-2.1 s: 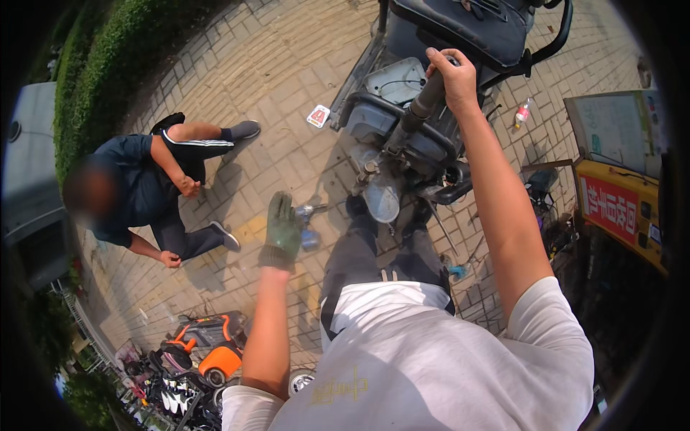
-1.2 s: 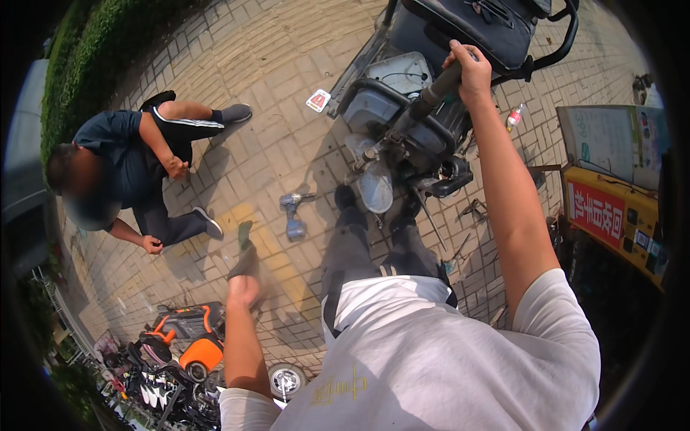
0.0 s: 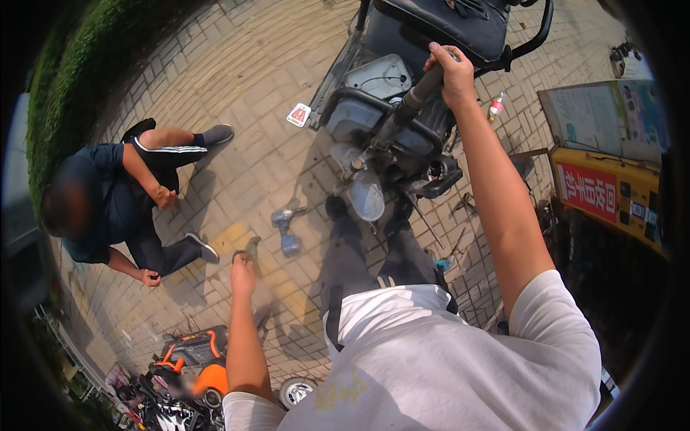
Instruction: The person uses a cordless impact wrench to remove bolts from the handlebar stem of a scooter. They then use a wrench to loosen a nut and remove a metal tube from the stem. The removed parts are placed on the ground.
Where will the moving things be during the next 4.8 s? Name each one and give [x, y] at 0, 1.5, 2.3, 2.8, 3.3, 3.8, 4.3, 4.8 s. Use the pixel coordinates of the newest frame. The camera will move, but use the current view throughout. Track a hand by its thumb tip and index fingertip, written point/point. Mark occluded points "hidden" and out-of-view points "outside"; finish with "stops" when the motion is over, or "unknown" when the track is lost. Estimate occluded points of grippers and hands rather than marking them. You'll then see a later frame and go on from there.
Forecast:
long metal socket tube: [429, 83] [431, 84] [433, 80] [417, 76] [398, 71] [395, 70] [371, 60] [404, 182]
green work glove: [249, 250] [262, 187] [280, 187] stops
left hand: [251, 262]/[245, 255] [244, 185]/[243, 180] [338, 88]/[346, 86] [434, 73]/[431, 58] [405, 53]/[400, 55] [402, 49]/[399, 48] [385, 28]/[380, 28] unknown
right hand: [432, 45]/[435, 51] [437, 49]/[440, 54] [443, 45]/[428, 54] [520, 109]/[504, 102] [481, 222]/[470, 228] [483, 223]/[474, 228] [449, 277]/[443, 281] [434, 290]/[431, 292]

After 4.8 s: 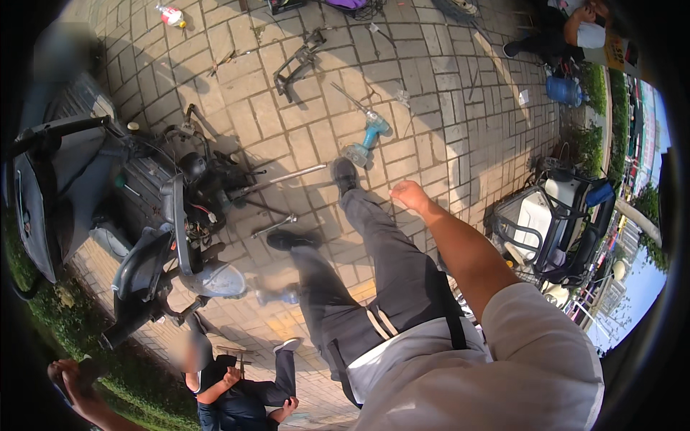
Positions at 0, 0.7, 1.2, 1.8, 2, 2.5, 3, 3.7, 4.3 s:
teal cordless impact wrench: [370, 138] [370, 136] [368, 133] [375, 138] [389, 160] [403, 376] outside [68, 369] [66, 362]
long metal socket tube: [183, 304] [331, 225] [328, 229] [315, 225] [316, 233] [313, 369] [142, 410] [88, 362] [91, 358]
right hand: [388, 191]/[392, 191] [365, 112]/[370, 109] [355, 105]/[363, 94] [371, 132]/[374, 130] [379, 171]/[382, 167] [422, 361]/[398, 349] outside [80, 386]/[70, 370] [77, 379]/[69, 363]

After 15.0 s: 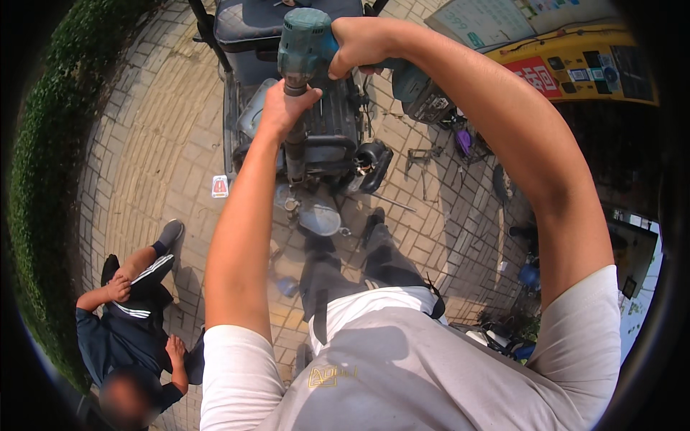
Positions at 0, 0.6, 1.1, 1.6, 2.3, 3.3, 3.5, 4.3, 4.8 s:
teal cordless impact wrench: [346, 60] [351, 61] [347, 61] [379, 62] [441, 114] [459, 231] [458, 234] [465, 215] [453, 120]
long metal socket tube: [294, 107] [297, 107] [294, 106] [292, 100] [312, 78] [416, 192] [414, 199] [416, 176] [376, 95]
left hand: [320, 92]/[310, 96] [323, 93]/[313, 96] [321, 91]/[311, 92] [327, 89]/[316, 90] [354, 102]/[341, 59] [290, 200]/[284, 198] [288, 203]/[284, 201] [300, 198]/[291, 194] [301, 196]/[297, 195]
right hand: [337, 75]/[347, 70] [341, 75]/[350, 68] [335, 76]/[344, 70] [349, 68]/[360, 67] [419, 112]/[418, 96] [456, 224]/[458, 218] [454, 230]/[457, 223] [459, 216]/[463, 199] [446, 123]/[446, 99]

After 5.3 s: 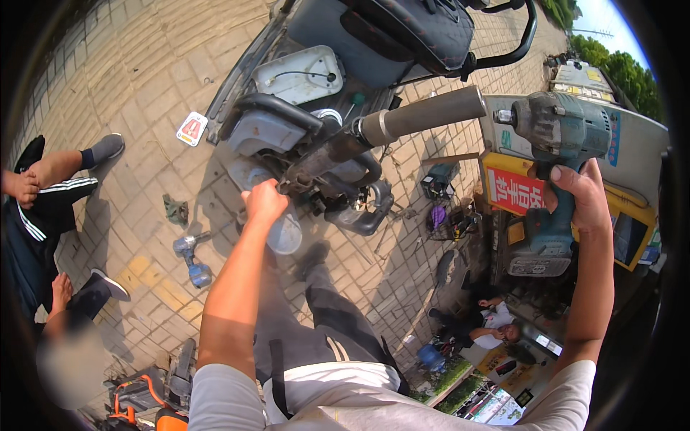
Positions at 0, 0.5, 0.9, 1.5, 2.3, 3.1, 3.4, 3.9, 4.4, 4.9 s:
teal cordless impact wrench: [555, 178] [524, 221] [455, 282] [409, 328] [359, 358] [370, 342] [357, 358] [444, 321] [532, 154] [508, 100]
long metal socket tube: [423, 115] [291, 79] [291, 79] [291, 79] [280, 66] [539, 181] [520, 188] [554, 191] [496, 117] [473, 98]
left hand: [282, 197]/[278, 193] [250, 213]/[228, 192] [192, 184]/[182, 176] [245, 103]/[245, 100] [237, 98]/[229, 94] [367, 78]/[375, 50] [387, 89]/[393, 62] [419, 117]/[427, 95] [417, 122]/[420, 92] [420, 124]/[424, 101]
right hand: [555, 167]/[542, 150] [514, 213]/[512, 197] [446, 276]/[447, 269] [403, 341]/[409, 332] [349, 368]/[356, 361] [365, 344]/[366, 339] [352, 358]/[355, 354] [437, 320]/[441, 310] [520, 139]/[510, 135] [499, 118]/[498, 115]

